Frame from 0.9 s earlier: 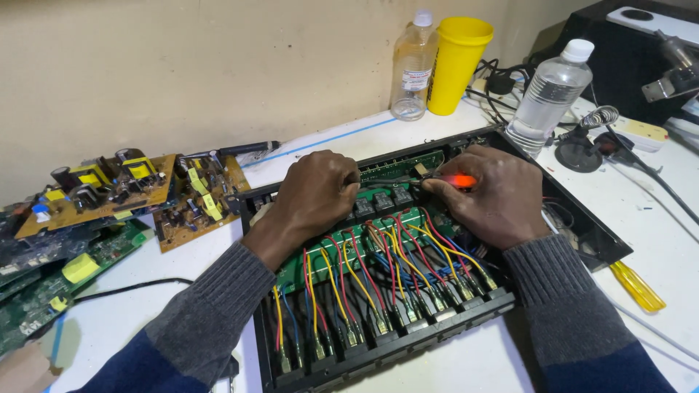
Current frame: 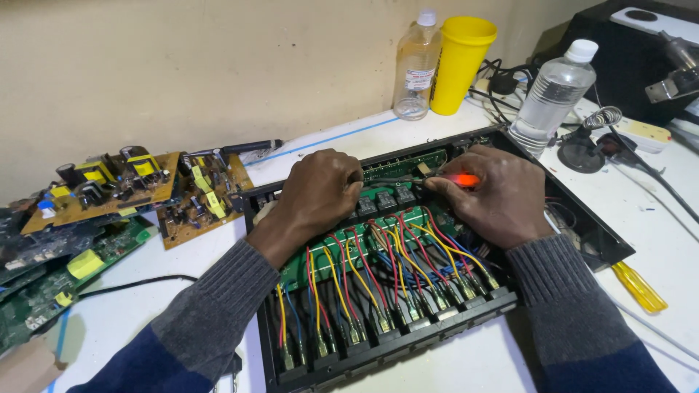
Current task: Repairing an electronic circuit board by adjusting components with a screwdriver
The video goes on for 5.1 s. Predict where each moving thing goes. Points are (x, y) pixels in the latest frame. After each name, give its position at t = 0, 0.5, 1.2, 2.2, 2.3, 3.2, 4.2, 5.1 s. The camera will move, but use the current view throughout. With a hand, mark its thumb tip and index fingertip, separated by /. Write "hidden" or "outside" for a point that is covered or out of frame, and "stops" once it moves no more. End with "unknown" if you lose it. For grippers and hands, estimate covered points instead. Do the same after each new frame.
orange-handled screwdriver: (448, 180) (444, 179) (445, 179) (457, 138) (450, 143) (464, 135) (469, 133) (429, 145)
thin piece of solder wire: hidden (363, 164) (352, 159) (415, 178) (416, 181) (395, 166) (341, 136) (328, 131)
left hand: (355, 187)/(359, 186) (350, 166)/(357, 163) (342, 158)/(349, 153) (412, 181)/(409, 184) (414, 186)/(408, 191) (383, 166)/(370, 177) (333, 140)/(335, 150) (322, 134)/(313, 152)
right hand: (430, 177)/(446, 177) (430, 178)/(447, 177) (434, 178)/(446, 175) (426, 162)/(458, 181) (415, 175)/(415, 176) (436, 151)/(443, 180) (447, 145)/(456, 167) (436, 153)/(443, 173)

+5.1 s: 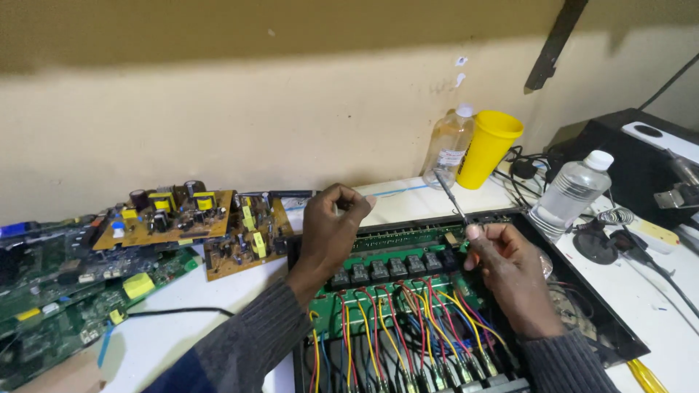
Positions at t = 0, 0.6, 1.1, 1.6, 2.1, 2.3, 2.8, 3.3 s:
orange-handled screwdriver: (465, 221) (481, 231) (471, 237) (471, 240) (470, 237) (473, 231) (478, 236) (484, 244)
left hand: (372, 198)/(362, 212) (371, 204)/(359, 216) (365, 196)/(350, 211) (367, 196)/(357, 211) (371, 200)/(360, 214) (357, 198)/(352, 204) (314, 248)/(314, 245) (328, 248)/(328, 240)
right hand: (471, 229)/(475, 247) (476, 240)/(488, 239) (470, 248)/(482, 243) (471, 249)/(483, 245) (471, 247)/(482, 244) (477, 242)/(484, 246) (477, 243)/(490, 251) (488, 248)/(500, 270)

